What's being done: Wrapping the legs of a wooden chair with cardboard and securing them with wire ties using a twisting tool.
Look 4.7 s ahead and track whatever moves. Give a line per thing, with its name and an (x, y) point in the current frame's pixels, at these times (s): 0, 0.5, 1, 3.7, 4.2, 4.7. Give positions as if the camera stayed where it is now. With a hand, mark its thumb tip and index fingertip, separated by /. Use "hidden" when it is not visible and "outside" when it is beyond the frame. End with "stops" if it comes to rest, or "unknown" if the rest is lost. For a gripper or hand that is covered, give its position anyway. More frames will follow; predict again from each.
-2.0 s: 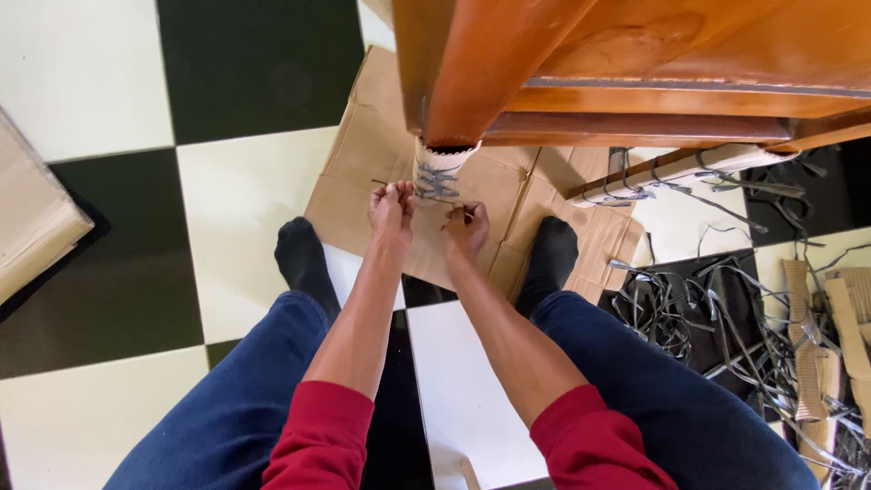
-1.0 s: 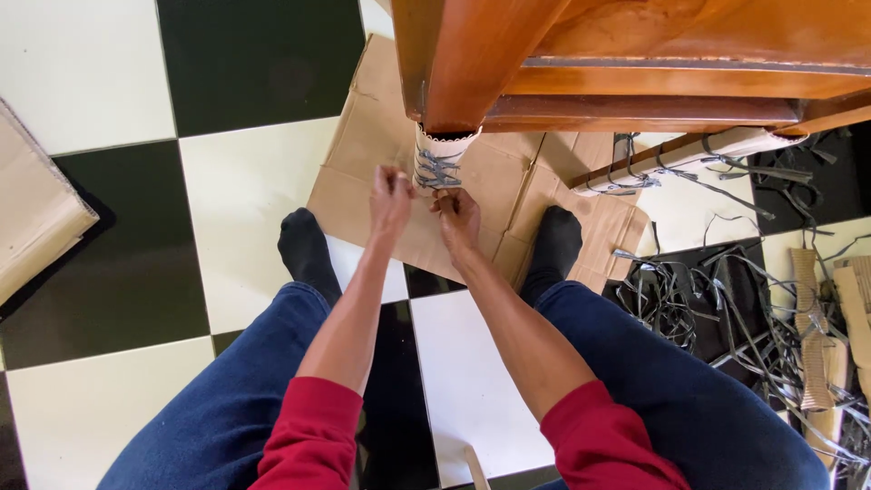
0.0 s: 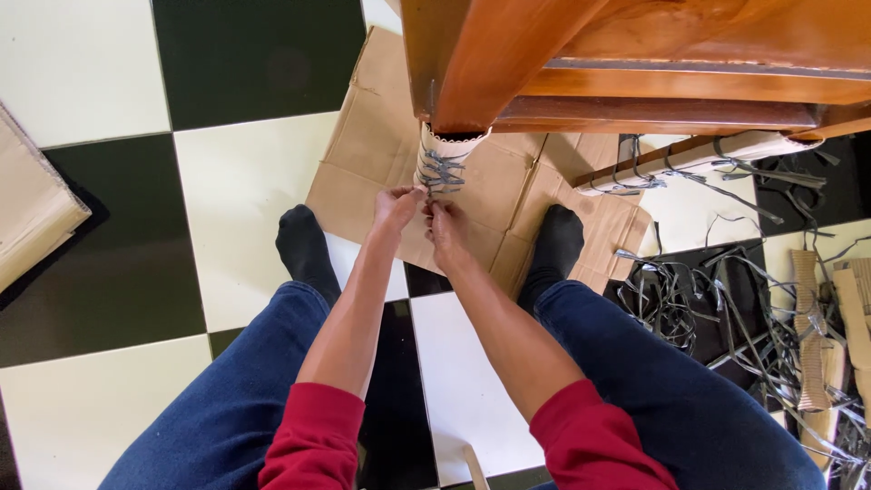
gray plastic tie: (427, 197) (432, 199) (430, 200) (453, 113) stops
gray plastic tie: hidden hidden hidden (717, 238) (819, 369) (642, 399)
right hand: (433, 202)/(430, 204) (438, 189)/(433, 198) (434, 194)/(429, 203) (660, 255)/(660, 250) outside (734, 446)/(729, 438)

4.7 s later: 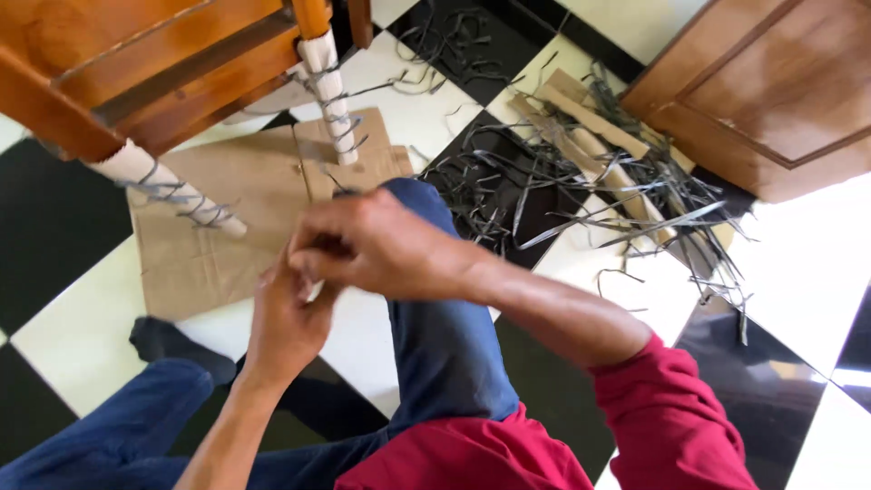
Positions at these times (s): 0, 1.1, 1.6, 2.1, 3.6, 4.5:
gray plastic tie: (313, 286) (296, 257) (275, 245) hidden (267, 288) (237, 265)
left hand: (341, 279)/(338, 249) (90, 435)/(90, 424) (268, 255)/(254, 230) (283, 267)/(279, 267) (233, 275)/(241, 274) (251, 281)/(251, 284)
right hand: (305, 267)/(300, 265) (303, 269)/(297, 268) (279, 259)/(287, 247) (358, 256)/(351, 259) (279, 268)/(275, 272) (245, 263)/(233, 259)

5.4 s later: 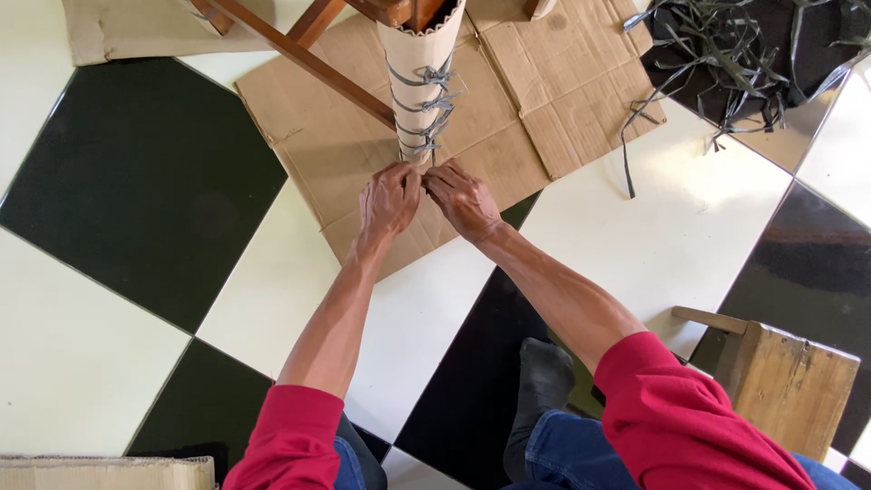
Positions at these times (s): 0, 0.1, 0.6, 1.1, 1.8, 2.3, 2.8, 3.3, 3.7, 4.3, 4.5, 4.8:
gray plastic tie: (422, 173) (422, 174) (427, 166) (435, 161) (422, 158) stops
left hand: (416, 174)/(414, 187) (417, 173)/(415, 190) (414, 166)/(416, 172) (377, 153)/(382, 153) (378, 152)/(382, 156) (401, 149)/(405, 151) (416, 163)/(411, 165) (422, 156)/(417, 155) (417, 157)/(410, 156) (418, 160)/(411, 156) stops
right hand: (428, 185)/(429, 187) (428, 184)/(429, 186) (434, 178)/(428, 174) (477, 159)/(466, 165) (434, 160)/(433, 164) (437, 158)/(434, 165) (437, 160)/(429, 166) (425, 166)/(421, 172) (419, 167)/(411, 174) (428, 165)/(420, 172) stops

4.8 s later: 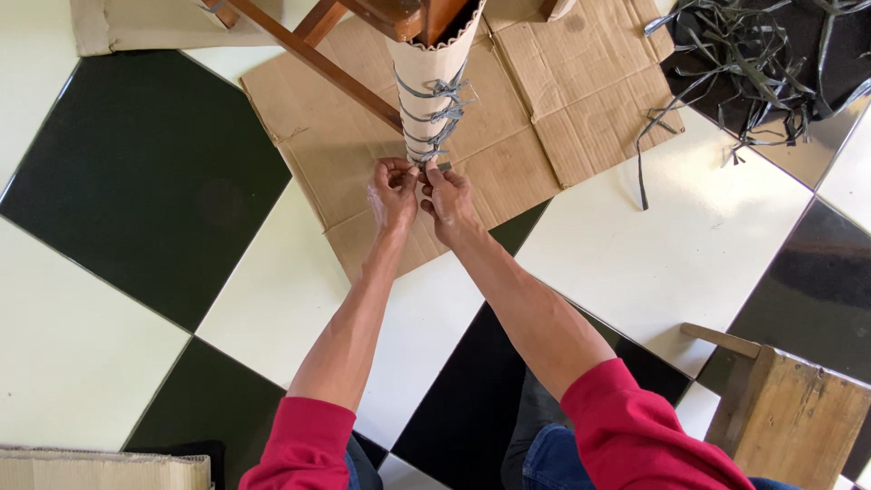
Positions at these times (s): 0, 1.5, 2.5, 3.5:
gray plastic tie: (426, 167) (442, 166) (469, 156) (469, 156)
gray plastic tie: (640, 150) (640, 150) (625, 196) hidden
left hand: (416, 169)/(409, 167) (420, 163)/(415, 162) (253, 244)/(245, 229) (201, 224)/(192, 210)
right hand: (429, 164)/(423, 172) (462, 165)/(456, 163) (637, 157)/(646, 159) outside

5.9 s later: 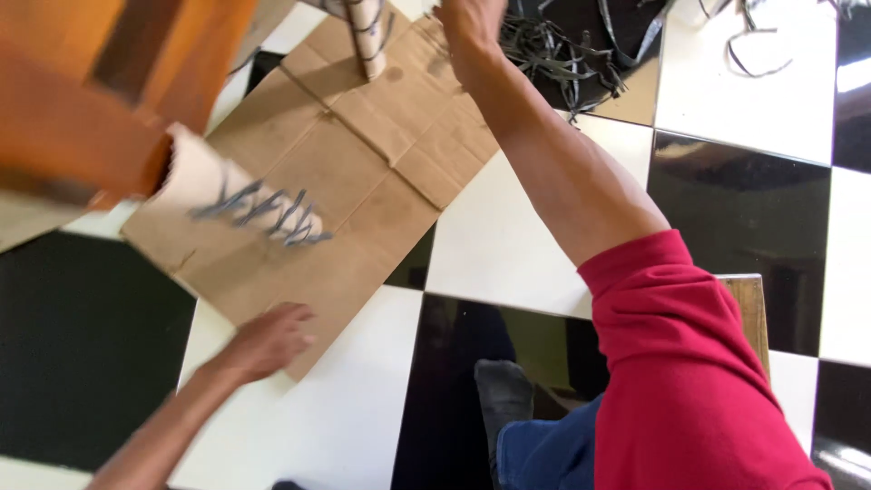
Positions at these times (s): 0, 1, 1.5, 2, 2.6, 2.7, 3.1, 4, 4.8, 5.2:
gray plastic tie: hidden hidden hidden hidden hidden hidden (268, 456) (246, 252) (267, 273) (185, 278)
corrugated cardboard strip: hidden hidden outside (601, 88) (411, 435) outside (147, 426) (55, 203) (140, 196) (110, 175)
left hand: (306, 344)/(309, 316) (527, 198)/(462, 144) (510, 226)/(449, 173) (504, 172)/(454, 160) (399, 432)/(383, 365) outside (109, 436)/(113, 431) outside (90, 198)/(97, 179) (116, 175)/(115, 156)
right hand: outside (661, 6)/outside outside unknown

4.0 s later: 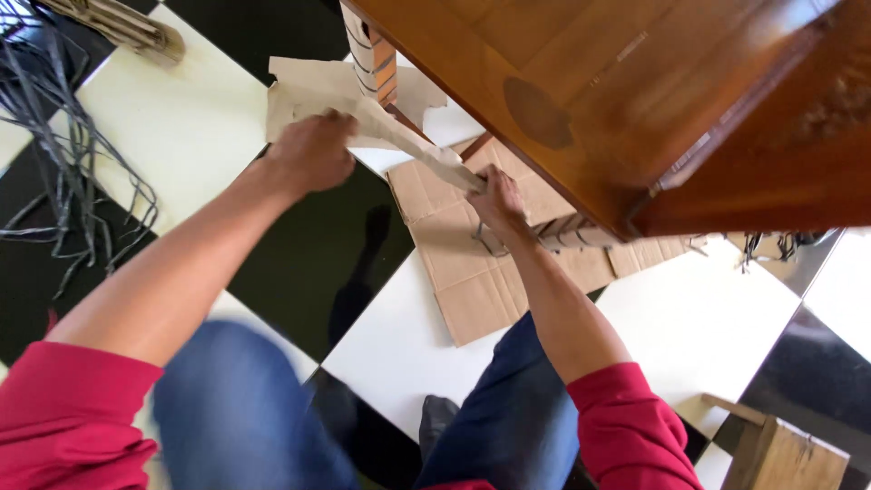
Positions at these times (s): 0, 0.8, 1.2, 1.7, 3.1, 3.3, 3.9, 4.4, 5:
gray plastic tie: (483, 238) (500, 263) (496, 247) (498, 278) (400, 215) (472, 223) (495, 222) (475, 192) (424, 149)
corrugated cardboard strip: (415, 143) (446, 164) (455, 147) (457, 152) (456, 149) (454, 148) (454, 145) (444, 130) (450, 132)
left hand: (349, 156)/(350, 140) (427, 149)/(431, 137) (434, 138)/(442, 127) (416, 124)/(416, 112) (424, 128)/(419, 116) (425, 132)/(421, 119) (430, 145)/(447, 104) (462, 220)/(468, 214) (431, 104)/(426, 119)
right hand: (467, 198)/(478, 180) (478, 200)/(494, 193) (512, 176)/(512, 157) (509, 207)/(514, 200) (389, 227)/(383, 230) (474, 189)/(459, 163) (493, 188)/(506, 175) (498, 138)/(476, 149) (487, 172)/(474, 211)

